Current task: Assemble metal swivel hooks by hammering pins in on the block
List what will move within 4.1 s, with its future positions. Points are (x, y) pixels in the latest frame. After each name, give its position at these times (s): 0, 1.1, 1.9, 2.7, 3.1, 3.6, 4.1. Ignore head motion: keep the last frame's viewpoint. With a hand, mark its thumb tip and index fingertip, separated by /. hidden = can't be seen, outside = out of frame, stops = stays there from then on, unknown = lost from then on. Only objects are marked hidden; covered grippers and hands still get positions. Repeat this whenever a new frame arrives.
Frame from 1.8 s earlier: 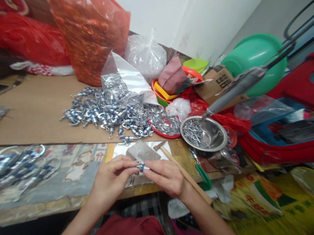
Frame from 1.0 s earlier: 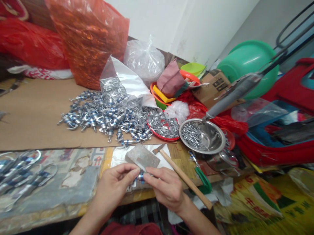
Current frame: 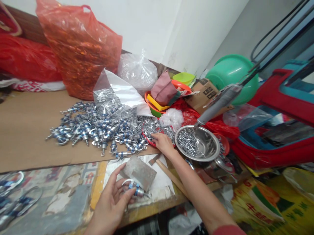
silver swivel hook with blue bands: (136, 189) (132, 185) (134, 186) (135, 187) (135, 187) (139, 184) (137, 182)
wooden-handled hammer: (177, 182) (177, 182) (178, 184) (178, 189) (178, 186) stops
left hand: (136, 183)/(126, 165) (135, 185)/(120, 164) (134, 184)/(120, 164) (135, 184)/(124, 166) (131, 186)/(132, 184) (136, 185)/(138, 183) (137, 186)/(139, 176)
right hand: (155, 139)/(151, 137) (139, 183)/(132, 187) (168, 176)/(167, 169) (168, 185)/(163, 169) (161, 145)/(158, 143) (161, 139)/(158, 136) (144, 181)/(136, 180)

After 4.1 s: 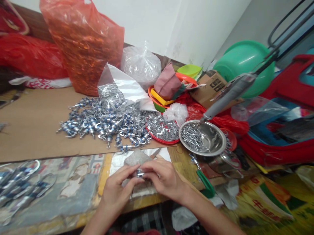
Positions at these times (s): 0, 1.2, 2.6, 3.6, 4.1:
silver swivel hook with blue bands: (140, 173) (143, 185) (144, 194) (143, 191) (141, 193)
left hand: (140, 177)/(142, 167) (140, 187)/(143, 186) (143, 196)/(147, 198) (139, 186)/(142, 191) (140, 186)/(141, 190)
right hand: (147, 172)/(139, 171) (153, 192)/(145, 189) (155, 191)/(147, 197) (154, 203)/(142, 200) (152, 199)/(140, 198)

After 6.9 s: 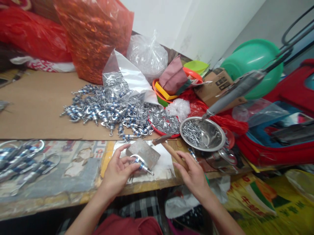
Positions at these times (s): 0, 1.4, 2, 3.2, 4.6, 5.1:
wooden-handled hammer: (182, 163) (186, 169) stops
left hand: (141, 163)/(130, 146) (140, 165)/(142, 164) (140, 165)/(144, 163) (143, 164)/(134, 147) stops
right hand: (176, 164)/(174, 153) (154, 146)/(150, 142) (144, 166)/(140, 163) (166, 124)/(163, 121) (163, 127)/(163, 125) (155, 142)/(150, 142)

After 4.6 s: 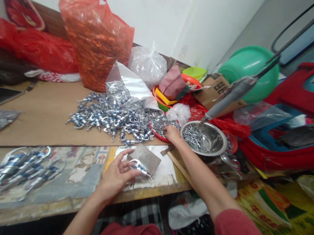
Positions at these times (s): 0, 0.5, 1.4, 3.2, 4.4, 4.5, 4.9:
silver swivel hook with blue bands: (140, 168) (141, 168) (141, 167) hidden (65, 149) stops
right hand: (165, 132)/(165, 130) (156, 147)/(152, 147) (172, 165)/(169, 154) (175, 153)/(172, 148) (161, 135)/(159, 135) (153, 147)/(151, 147) (150, 165)/(142, 168)

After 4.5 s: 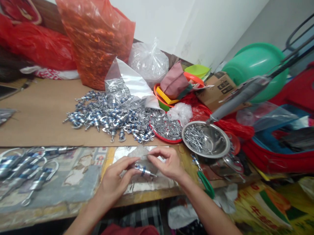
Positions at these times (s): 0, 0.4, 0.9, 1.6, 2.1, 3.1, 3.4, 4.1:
wooden-handled hammer: (190, 180) (190, 180) (190, 180) (190, 180) (190, 180) (190, 180) (191, 184) (186, 189)
left hand: (137, 169)/(141, 163) (138, 169)/(145, 166) (138, 167)/(140, 170) (142, 173)/(138, 156) (142, 173)/(133, 153) (143, 174)/(131, 150) stops
right hand: (154, 149)/(151, 148) (150, 168)/(142, 172) (149, 178)/(143, 174) (142, 180)/(144, 175) (172, 137)/(166, 135) (136, 167)/(134, 161) (174, 159)/(172, 151) (172, 184)/(157, 169)

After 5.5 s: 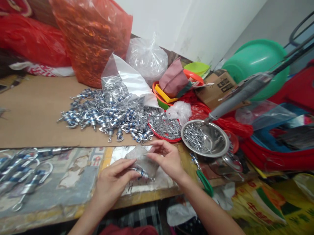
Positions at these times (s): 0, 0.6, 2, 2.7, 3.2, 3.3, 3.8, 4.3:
wooden-handled hammer: (187, 178) (187, 178) (187, 178) (187, 178) (187, 178) (187, 178) (186, 178) (186, 186)
left hand: (138, 170)/(139, 161) (138, 173)/(141, 173) (139, 172)/(130, 154) stops
right hand: (150, 151)/(151, 142) (145, 183)/(145, 173) (165, 133)/(162, 131) (166, 136)/(164, 135) (145, 169)/(137, 171) (144, 171)/(137, 173) (174, 167)/(170, 157) (176, 180)/(165, 166)

